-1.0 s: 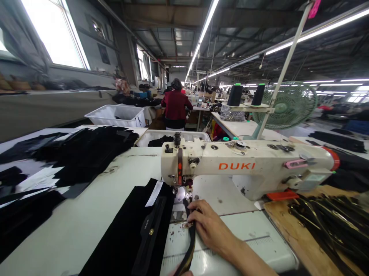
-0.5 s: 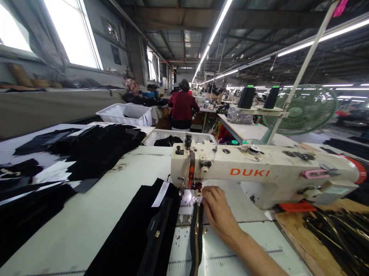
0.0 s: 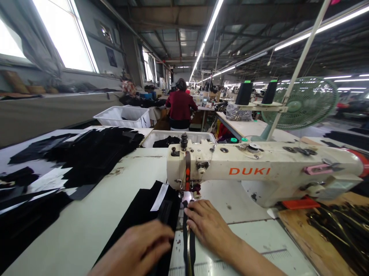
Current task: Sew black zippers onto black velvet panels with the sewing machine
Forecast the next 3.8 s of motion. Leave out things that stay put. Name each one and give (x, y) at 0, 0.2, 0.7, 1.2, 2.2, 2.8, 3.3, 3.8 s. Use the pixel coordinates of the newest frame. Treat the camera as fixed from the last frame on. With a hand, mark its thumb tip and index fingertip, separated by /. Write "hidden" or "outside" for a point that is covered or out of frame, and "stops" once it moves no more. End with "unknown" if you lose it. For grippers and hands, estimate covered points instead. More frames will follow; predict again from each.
black zipper with gold teeth: (189, 244) (189, 240) (186, 243) (187, 241) (188, 235) (187, 228) (188, 225) (188, 235)
black velvet panel with white label: (145, 222) (149, 228) (159, 230) (152, 224) (150, 222) (150, 215) (152, 212) (148, 237)
right hand: (190, 222)/(183, 213) (188, 225)/(183, 212) (185, 231)/(179, 216) (184, 230)/(179, 216) (188, 221)/(181, 208) (186, 213)/(182, 200) (189, 215)/(183, 200) (201, 231)/(187, 216)

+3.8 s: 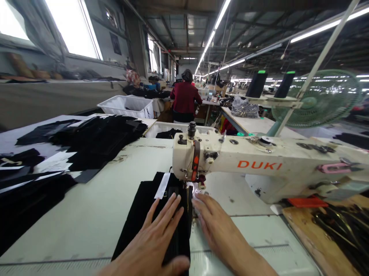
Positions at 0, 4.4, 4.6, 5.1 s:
black zipper with gold teeth: (190, 224) (188, 209) (191, 222) (190, 225)
black velvet panel with white label: (155, 222) (155, 203) (155, 211) (152, 213)
left hand: (178, 238)/(188, 211) (183, 240)/(197, 237) outside/(198, 240) outside/(199, 240)
right hand: (203, 221)/(190, 205) (197, 198)/(194, 196) (197, 192)/(194, 193) (195, 188)/(194, 190)

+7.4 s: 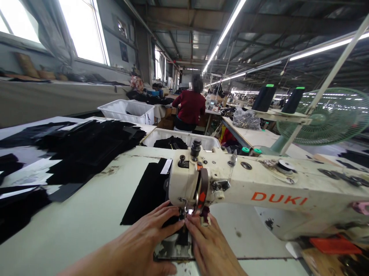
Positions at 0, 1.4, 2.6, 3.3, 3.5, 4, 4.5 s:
black zipper with gold teeth: (184, 219) (186, 238) (181, 274) (188, 265) (188, 267) (189, 273) (190, 260)
black velvet panel with white label: (150, 196) (224, 234) (225, 268) outside outside outside (238, 268)
plain black velvet panel: hidden (95, 145) hidden outside outside outside (143, 269)
left hand: (169, 275)/(185, 222) (106, 160)/(103, 156) unknown
right hand: (197, 240)/(184, 221) (202, 250)/(201, 242) outside/(181, 274) outside outside outside outside

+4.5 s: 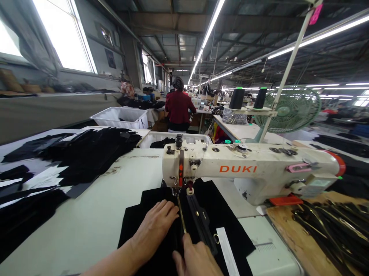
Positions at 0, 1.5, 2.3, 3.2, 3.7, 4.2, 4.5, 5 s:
black zipper with gold teeth: (184, 226) (179, 220) (178, 217) (179, 231) (180, 227) (179, 243) (179, 242) (179, 233)
black velvet panel with white label: (219, 226) (208, 216) (206, 213) (212, 234) (211, 220) (210, 234) stops
plain black velvet panel: (149, 232) (146, 221) (147, 218) (140, 241) stops
left hand: (176, 215)/(181, 210) (175, 239)/(180, 211) (170, 234)/(178, 204) outside/(177, 253) (155, 273)/(170, 247) outside/(177, 267) outside/(179, 274) outside/(178, 274)
right hand: (181, 247)/(182, 245) (178, 220)/(176, 211) (178, 211)/(176, 202) outside/(176, 246) (190, 253)/(180, 254) outside/(172, 271) (180, 275)/(172, 272) outside/(175, 275)

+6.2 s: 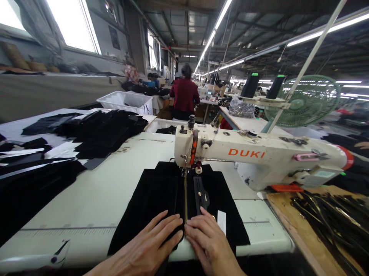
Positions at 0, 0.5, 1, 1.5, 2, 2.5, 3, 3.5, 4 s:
black zipper with gold teeth: (186, 203) (186, 193) (186, 186) (185, 175) stops
black velvet panel with white label: (216, 205) (213, 196) (211, 189) (212, 182) (211, 178) (211, 180) (210, 176) stops
plain black velvet panel: (151, 205) (154, 194) (157, 185) (158, 172) (160, 164) (160, 164) (160, 164) stops

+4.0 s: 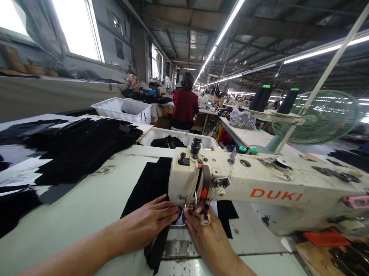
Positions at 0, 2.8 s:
right hand: (191, 217)/(182, 212) outside

